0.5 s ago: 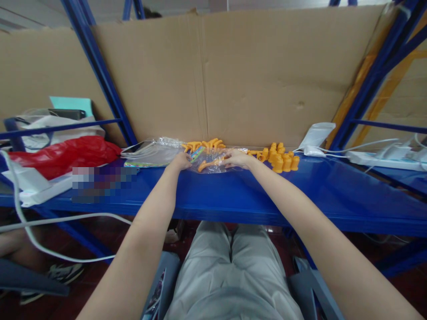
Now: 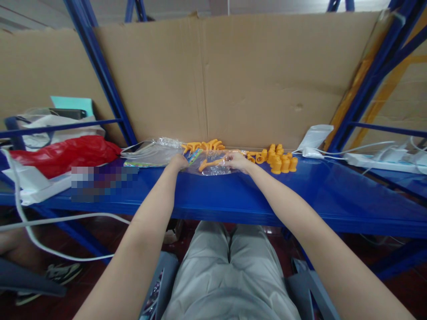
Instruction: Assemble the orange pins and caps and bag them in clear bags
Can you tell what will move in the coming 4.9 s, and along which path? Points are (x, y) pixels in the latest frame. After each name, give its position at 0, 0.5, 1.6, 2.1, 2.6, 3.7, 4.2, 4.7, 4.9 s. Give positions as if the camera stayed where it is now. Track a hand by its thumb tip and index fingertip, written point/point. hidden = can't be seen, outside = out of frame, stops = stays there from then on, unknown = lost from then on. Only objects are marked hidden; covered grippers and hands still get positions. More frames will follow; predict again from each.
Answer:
orange plastic pin: (213, 163) (206, 164) (199, 167) (199, 167) (199, 167) (200, 174) stops
left hand: (187, 167)/(188, 166) (187, 169)/(187, 168) (194, 166)/(186, 165) (191, 164)/(184, 164) (186, 162)/(183, 162) (208, 150)/(205, 142) (209, 151)/(204, 145) stops
right hand: (219, 165)/(222, 164) (211, 168)/(214, 164) (212, 170)/(212, 168) (212, 171)/(213, 169) (213, 170)/(211, 168) (212, 171)/(208, 168) (244, 156)/(243, 156) (235, 159)/(241, 157) (244, 152)/(245, 150)

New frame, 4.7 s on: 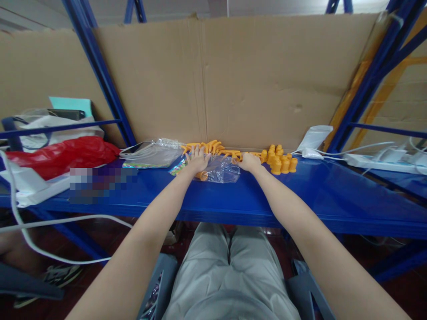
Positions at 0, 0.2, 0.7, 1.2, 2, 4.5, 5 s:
orange plastic pin: (239, 159) (243, 154) (241, 154) (245, 165) (222, 167) hidden (202, 165)
right hand: (235, 160)/(240, 158) (244, 152)/(245, 150) (246, 145)/(246, 146) (246, 158)/(250, 158) (226, 169)/(226, 171) (241, 165)/(233, 157) (236, 168)/(226, 165)

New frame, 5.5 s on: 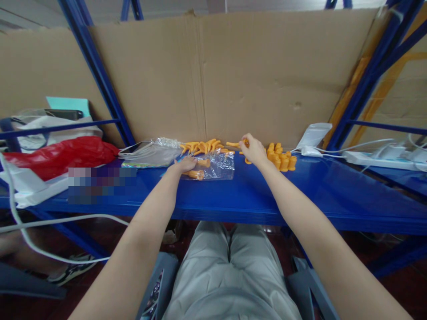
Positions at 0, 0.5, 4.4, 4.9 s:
orange plastic pin: (240, 144) (251, 140) (224, 162) (217, 160)
right hand: (240, 142)/(240, 140) (246, 142)/(244, 134) (231, 164)/(227, 163) (226, 157)/(226, 154)

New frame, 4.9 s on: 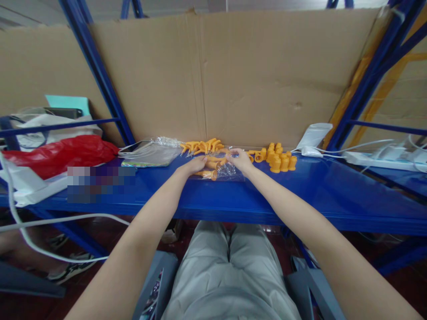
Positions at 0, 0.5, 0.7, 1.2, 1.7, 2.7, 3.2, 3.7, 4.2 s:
right hand: (226, 157)/(226, 153) (222, 166)/(227, 162) (220, 167)/(224, 162) (224, 165)/(229, 159) (222, 166)/(223, 163) (219, 171)/(213, 165) (218, 171)/(214, 165) (249, 155)/(244, 152) (240, 164)/(239, 162)

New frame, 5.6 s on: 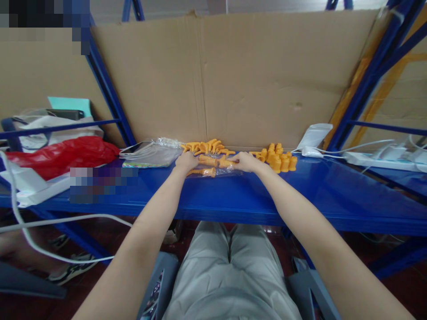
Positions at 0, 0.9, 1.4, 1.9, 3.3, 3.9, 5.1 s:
orange plastic pin: (228, 164) (223, 168) (220, 168) (218, 167) (218, 166) (215, 166) (212, 166)
orange plastic pin: (259, 156) (259, 156) (259, 156) (259, 156) (256, 157) (245, 160) (241, 165)
left hand: (198, 160)/(194, 161) (199, 160)/(198, 161) (196, 160)/(197, 161) (196, 158)/(198, 160) (205, 156)/(209, 154) (201, 159)/(204, 158) (195, 154)/(195, 154)
right hand: (230, 167)/(225, 164) (225, 166)/(218, 164) (233, 172)/(236, 175) (231, 172)/(229, 176) (244, 154)/(241, 157) (247, 162)/(240, 160) (240, 170)/(237, 165)

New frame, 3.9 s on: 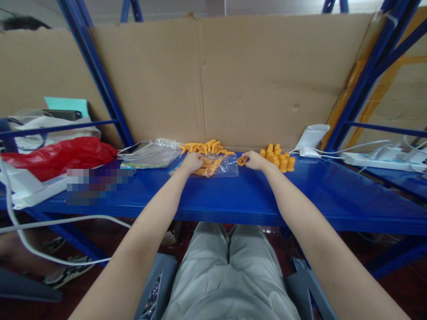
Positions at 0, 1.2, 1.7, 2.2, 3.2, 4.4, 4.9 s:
orange plastic pin: (244, 161) (239, 166) (228, 164) (218, 164) stops
left hand: (199, 160)/(203, 159) (193, 155)/(193, 155) (194, 151)/(194, 154) (198, 151)/(200, 156) (205, 159)/(206, 158) (202, 156)/(203, 160) (203, 160)/(202, 160)
right hand: (246, 163)/(238, 161) (238, 171)/(235, 165) (227, 168)/(224, 165) (222, 168)/(220, 164) (229, 163)/(221, 157) (222, 165)/(226, 165) (220, 164)/(227, 168)

